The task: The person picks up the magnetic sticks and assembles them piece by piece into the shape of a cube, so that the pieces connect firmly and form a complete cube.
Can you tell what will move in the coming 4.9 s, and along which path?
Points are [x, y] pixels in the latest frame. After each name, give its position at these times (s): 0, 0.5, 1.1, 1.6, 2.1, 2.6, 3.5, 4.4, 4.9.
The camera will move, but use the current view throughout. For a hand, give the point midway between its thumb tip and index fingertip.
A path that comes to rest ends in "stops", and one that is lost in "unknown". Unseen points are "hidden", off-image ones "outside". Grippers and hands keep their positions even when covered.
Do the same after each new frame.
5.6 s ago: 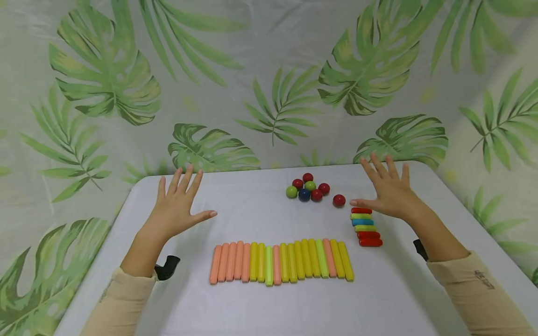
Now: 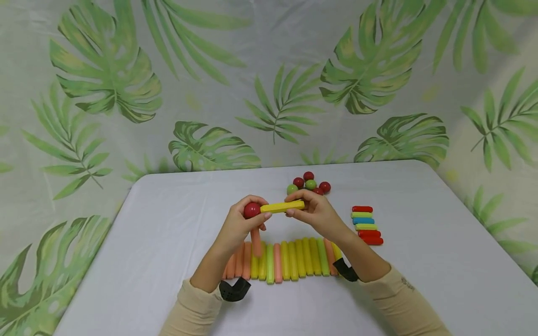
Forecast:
long pink magnetic stick: [256, 240] [247, 230] [246, 230] [247, 230] [251, 228] [251, 227] [252, 227] [262, 220] [269, 212]
red magnetic ball: [251, 210] [237, 202] [235, 201] [237, 202] [239, 207] [236, 206] [234, 205] [247, 216] [252, 219]
long yellow magnetic stick: [282, 206] [266, 194] [264, 193] [265, 194] [266, 197] [260, 193] [257, 189] [259, 194] [256, 199]
red magnetic ball: [317, 194] [317, 194] [317, 194] [296, 183] [291, 183] [284, 176] [279, 171] [272, 172] [260, 180]
long yellow magnetic stick: [337, 252] [337, 252] [337, 252] [337, 252] [337, 252] [337, 252] [324, 219] [298, 180] [285, 184]
left hand: [272, 208] [257, 198] [255, 197] [257, 198] [261, 201] [258, 197] [255, 195] [262, 201] [263, 205]
right hand: [291, 206] [315, 185] [316, 193] [300, 182] [296, 181] [316, 204] [325, 217] [297, 180] [284, 184]

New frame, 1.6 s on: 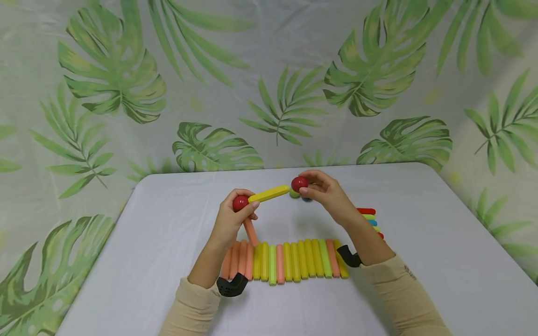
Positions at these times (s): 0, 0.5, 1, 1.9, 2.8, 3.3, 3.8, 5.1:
long pink magnetic stick: [250, 231] [254, 228] [254, 228] [255, 228] [265, 221] [272, 213] [275, 212] [271, 208]
red magnetic ball: [240, 203] [243, 208] [239, 206] [237, 206] [250, 216] [255, 219] stops
long yellow magnetic stick: [269, 194] [270, 197] [264, 193] [261, 190] [263, 195] [259, 200] [256, 208] [251, 203]
red magnetic ball: [299, 184] [295, 184] [288, 177] [283, 172] [276, 173] [263, 181] [255, 188] [245, 182]
long yellow magnetic stick: [341, 261] [341, 261] [341, 261] [327, 220] [301, 181] [288, 185] [280, 190] [269, 177]
red magnetic ball: [328, 189] [328, 189] [328, 189] [328, 189] [328, 189] [328, 189] [328, 189] [304, 172]
left hand: [260, 198] [264, 201] [261, 198] [258, 195] [265, 202] [265, 206] [270, 188] [261, 178]
right hand: [303, 183] [299, 182] [319, 206] [327, 219] [300, 181] [287, 185] [279, 190] [307, 170]

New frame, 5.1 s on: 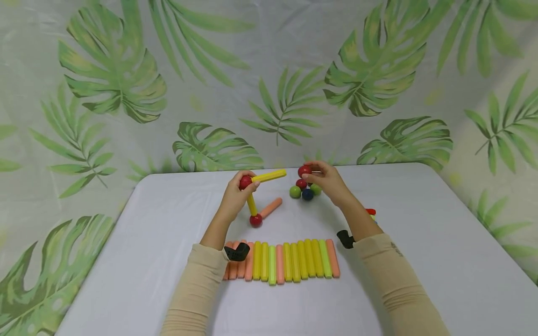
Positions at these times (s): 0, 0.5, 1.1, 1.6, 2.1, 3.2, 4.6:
long pink magnetic stick: [271, 208] [272, 211] [274, 213] [275, 214] [276, 214] [278, 222] [274, 224]
long yellow magnetic stick: [251, 203] [251, 206] [250, 206] [249, 211] [254, 219] [250, 200] [250, 208]
long yellow magnetic stick: [269, 176] [266, 178] [262, 179] [258, 190] [266, 191] stops
red magnetic ball: [304, 172] [288, 175] [283, 174] [274, 185] [282, 190] stops
dark blue magnetic ball: [308, 194] [308, 194] [308, 194] [306, 196] [303, 198] [299, 220] [297, 222]
long pink magnetic stick: [333, 259] [333, 259] [333, 259] [333, 259] [333, 259] [333, 259] [298, 199]
left hand: [261, 178] [259, 180] [256, 181] [252, 191] [268, 198] [274, 224] [261, 212]
right hand: [307, 170] [292, 174] [304, 184] [307, 196] [304, 195] [305, 217] [300, 186]

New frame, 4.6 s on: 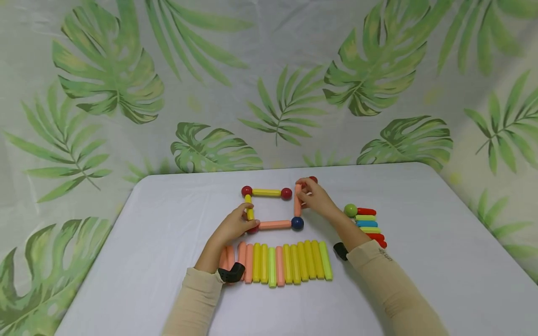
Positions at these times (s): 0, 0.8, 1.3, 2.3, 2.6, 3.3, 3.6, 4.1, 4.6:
long pink magnetic stick: [298, 200] [291, 211] [295, 210] [292, 204] stops
long pink magnetic stick: [223, 259] [223, 259] [223, 259] [223, 259] [217, 268] [213, 246] [214, 234] [217, 228] [254, 203]
short red magnetic stick: [382, 245] [382, 245] [382, 245] [382, 245] [371, 250] [368, 239] [339, 217] [292, 207] [288, 212]
green magnetic ball: [296, 194] [296, 194] [296, 194] [296, 194] [296, 194] [351, 237] [354, 234] stops
left hand: [261, 213] [261, 213] [264, 218] [232, 242] [231, 253] [224, 230] [222, 222] [228, 218] [256, 195]
right hand: [300, 187] [290, 194] [294, 192] [365, 231] [369, 248] [366, 239] [339, 217] [294, 207] [291, 214]

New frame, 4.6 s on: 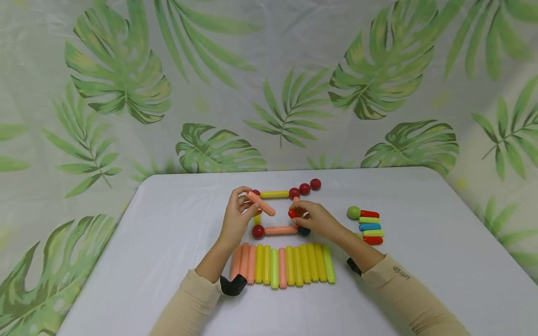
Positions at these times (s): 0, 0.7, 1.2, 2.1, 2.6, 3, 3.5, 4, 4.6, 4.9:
long pink magnetic stick: [261, 203] [264, 202] [274, 210] [277, 202] [273, 201] [272, 202] [272, 204] stops
left hand: [260, 196] [269, 189] [279, 206] [276, 191] [267, 192] [264, 194] [263, 197] [262, 200] [259, 202] [260, 206]
right hand: [294, 216] [293, 217] [293, 215] [289, 213] [286, 208] [284, 208] [284, 209] [283, 211] [291, 205] [300, 206]

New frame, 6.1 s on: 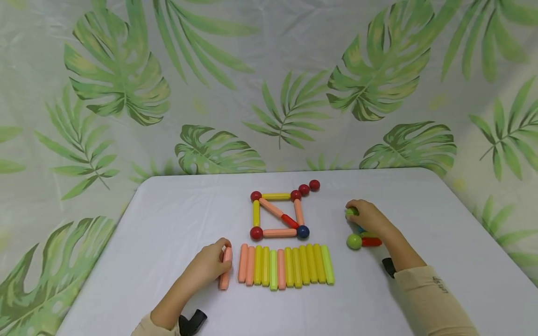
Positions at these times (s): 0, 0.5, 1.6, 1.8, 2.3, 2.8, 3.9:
long pink magnetic stick: [225, 268] [246, 218] [255, 219] stops
green magnetic ball: [350, 213] [348, 206] [260, 202] [257, 204] stops
long light green magnetic stick: [328, 264] [328, 264] [328, 264] [328, 264] [328, 264] [326, 265] [282, 207]
left hand: [235, 252] [251, 212] [261, 213] [260, 209] [261, 204] stops
right hand: [349, 212] [347, 202] [264, 201] [260, 203] [284, 204] [324, 256] [286, 205]

